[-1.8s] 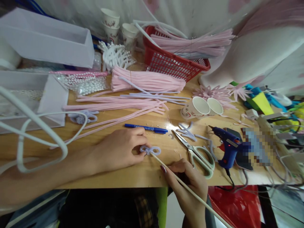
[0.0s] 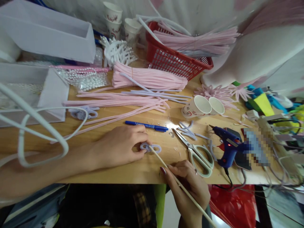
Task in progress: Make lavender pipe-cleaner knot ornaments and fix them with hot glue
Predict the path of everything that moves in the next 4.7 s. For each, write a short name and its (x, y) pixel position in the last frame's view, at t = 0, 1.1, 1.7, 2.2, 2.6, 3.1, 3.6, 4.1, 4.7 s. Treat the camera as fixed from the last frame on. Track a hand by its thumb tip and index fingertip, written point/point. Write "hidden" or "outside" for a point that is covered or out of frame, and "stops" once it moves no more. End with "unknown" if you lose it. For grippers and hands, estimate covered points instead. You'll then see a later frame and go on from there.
long wooden stick: (183, 188) (184, 187) (204, 187) (193, 190) (200, 190) (191, 190) (200, 186) (176, 166) (173, 164)
right hand: (164, 169)/(166, 174) (178, 165)/(178, 168) (177, 172)/(177, 169) (176, 171)/(175, 181) (181, 171)/(181, 170) (182, 173)/(176, 173) (208, 186)/(197, 179) (159, 155)/(162, 153) (156, 155)/(157, 157)

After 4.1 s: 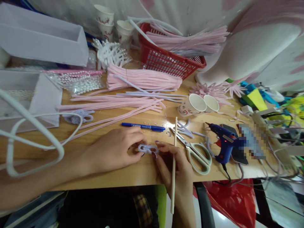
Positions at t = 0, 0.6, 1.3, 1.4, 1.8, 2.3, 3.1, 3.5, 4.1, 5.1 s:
lavender pipe-cleaner knot: (148, 149) (147, 148) (150, 150) (150, 150) (165, 143) (151, 137) (144, 139) (141, 156) (145, 146) (145, 148)
long wooden stick: (174, 165) (171, 163) (175, 165) (175, 165) (189, 168) (174, 156) (185, 158) (176, 159) (212, 188) (196, 177)
left hand: (137, 149)/(145, 148) (140, 147)/(145, 149) (140, 152)/(147, 146) (140, 153)/(148, 144) (149, 147)/(149, 131) (148, 134)/(147, 135) (143, 138)/(135, 139) (143, 155)/(134, 153) (143, 146)/(137, 146) (142, 150)/(137, 148)
right hand: (157, 155)/(159, 153) (154, 155)/(155, 157) (157, 156)/(160, 159) (157, 157)/(160, 158) (167, 151)/(173, 155) (153, 144)/(164, 144) (168, 141)/(176, 148) (152, 146)/(164, 151) (216, 163)/(192, 174) (197, 156)/(179, 166)

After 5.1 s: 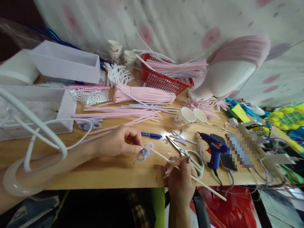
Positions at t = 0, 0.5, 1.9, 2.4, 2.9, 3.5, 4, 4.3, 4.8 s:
lavender pipe-cleaner knot: (145, 151) (145, 150) (151, 145) (149, 147) (150, 154) (149, 152) stops
long wooden stick: (187, 174) (185, 174) (172, 174) (175, 173) (165, 169) (164, 165) (165, 164) (165, 166) (167, 169)
left hand: (144, 152)/(139, 151) (144, 150)/(140, 150) (152, 145)/(144, 144) (145, 142)/(149, 138) (145, 157)/(151, 153) (144, 151)/(152, 154) (144, 150)/(152, 155) (146, 149)/(150, 152) (146, 149)/(149, 151)
right hand: (187, 156)/(173, 166) (183, 157)/(170, 166) (155, 155)/(157, 158) (154, 151)/(164, 156) (152, 159)/(154, 157) (154, 156)/(152, 156) (156, 155)/(155, 157) (155, 156)/(154, 162) (156, 158)/(157, 163)

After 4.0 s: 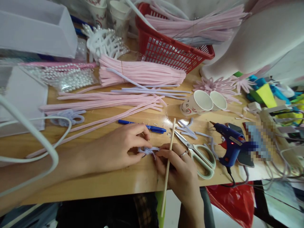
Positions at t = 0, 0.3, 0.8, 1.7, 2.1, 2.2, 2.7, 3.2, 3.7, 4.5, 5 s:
long wooden stick: (168, 167) (168, 170) (172, 173) (190, 190) (195, 187) (195, 186) (194, 184) (213, 184) (192, 190) (167, 196) (167, 203)
right hand: (158, 154)/(156, 157) (157, 155)/(155, 163) (158, 158)/(159, 166) (186, 167)/(170, 186) (186, 158)/(170, 181) (188, 157)/(171, 181) (181, 151)/(169, 174) (201, 153)/(185, 179) unknown

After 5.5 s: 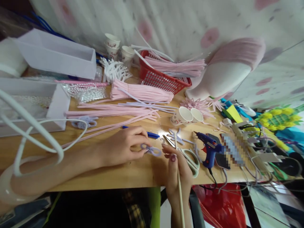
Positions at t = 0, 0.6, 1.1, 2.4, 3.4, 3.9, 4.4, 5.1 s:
lavender pipe-cleaner knot: (151, 149) (153, 144) (153, 144) (152, 148) (153, 138) (153, 141) (151, 144) (148, 144)
long wooden stick: (180, 181) (172, 172) (170, 171) (179, 177) (174, 180) (177, 169) (168, 172) (174, 173)
left hand: (145, 146)/(151, 149) (144, 139)/(154, 135) (148, 137)/(151, 143) (155, 148)/(159, 147) (153, 139)/(153, 138) (150, 143)/(150, 141) (147, 146)/(150, 144) (143, 143)/(146, 141)
right hand: (173, 156)/(165, 149) (160, 144)/(150, 152) (157, 145)/(145, 149) (158, 147)/(148, 156) (160, 145)/(146, 154) (163, 150)/(160, 145) (159, 149)/(152, 145) (163, 147)/(161, 145)

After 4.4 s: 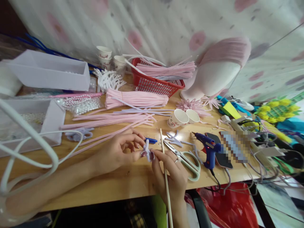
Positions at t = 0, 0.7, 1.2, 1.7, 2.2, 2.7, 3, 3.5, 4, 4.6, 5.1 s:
lavender pipe-cleaner knot: (147, 151) (144, 151) (154, 149) (152, 147) (150, 147) (147, 150) (146, 151) (146, 153) (146, 153) (146, 155) (147, 152)
long wooden stick: (166, 179) (172, 180) (183, 178) (181, 177) (181, 188) (166, 179) (169, 180) (169, 180) (168, 180) (167, 180) (171, 179)
left hand: (144, 153)/(147, 151) (140, 151)/(142, 148) (125, 136)/(139, 135) (143, 151)/(148, 141) (143, 145)/(146, 143) (142, 146)/(145, 145) (141, 147)/(144, 146) (142, 148)/(144, 149) (143, 148)/(143, 155) (144, 151)/(142, 150) (144, 147)/(144, 146)
right hand: (156, 156)/(149, 152) (160, 153)/(158, 151) (164, 147)/(159, 155) (161, 148)/(158, 157) (156, 151)/(149, 168) (151, 152)/(141, 154) (154, 151)/(141, 156) (152, 150)/(141, 161) (151, 150)/(141, 161) (148, 155)/(140, 160) (154, 155)/(142, 157)

